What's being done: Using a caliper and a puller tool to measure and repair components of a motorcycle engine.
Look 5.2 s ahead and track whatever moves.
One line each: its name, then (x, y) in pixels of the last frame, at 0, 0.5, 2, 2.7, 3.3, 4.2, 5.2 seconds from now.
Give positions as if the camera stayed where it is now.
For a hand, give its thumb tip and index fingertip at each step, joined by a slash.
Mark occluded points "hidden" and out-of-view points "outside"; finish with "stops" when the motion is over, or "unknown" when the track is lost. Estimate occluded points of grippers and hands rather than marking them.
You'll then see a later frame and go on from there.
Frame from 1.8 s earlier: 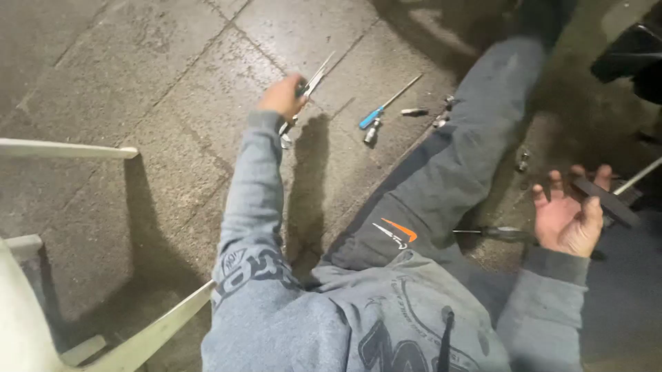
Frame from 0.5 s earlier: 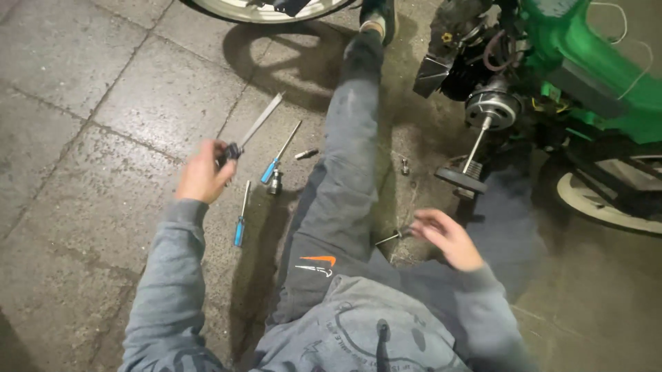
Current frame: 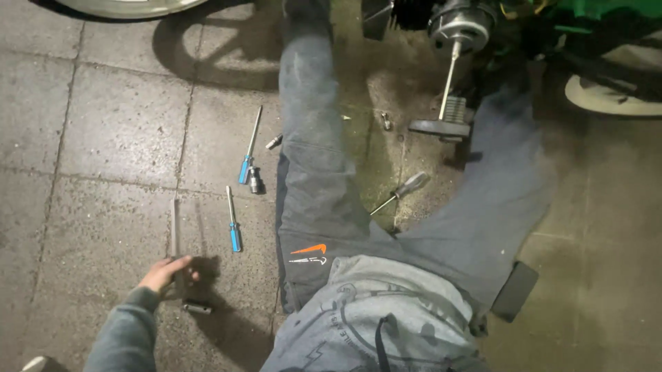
digital caliper: (175, 246) (183, 314) (247, 7) hidden hidden (276, 11) (279, 6)
left hand: (186, 255)/(192, 259) (194, 300)/(199, 309) (218, 31)/outside (242, 26)/(244, 29) (238, 16)/(243, 25) (247, 8)/(256, 20) outside/(253, 5)

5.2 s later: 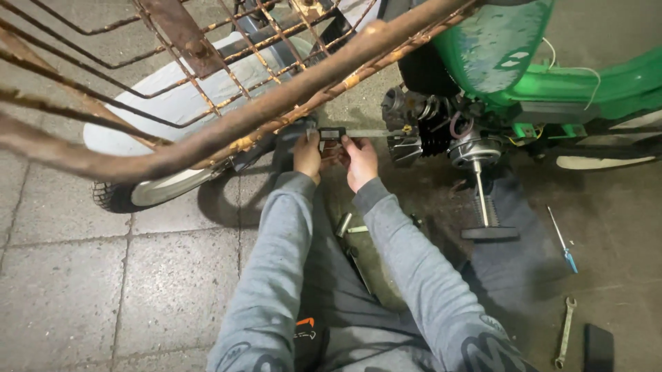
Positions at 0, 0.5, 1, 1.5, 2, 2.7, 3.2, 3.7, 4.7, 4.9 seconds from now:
right hand: (345, 137)/(348, 137) (345, 135)/(347, 133) (345, 134)/(349, 134) (353, 176)/(349, 170) (405, 252)/(400, 249) (485, 241)/(481, 227) (491, 222)/(477, 211) stops

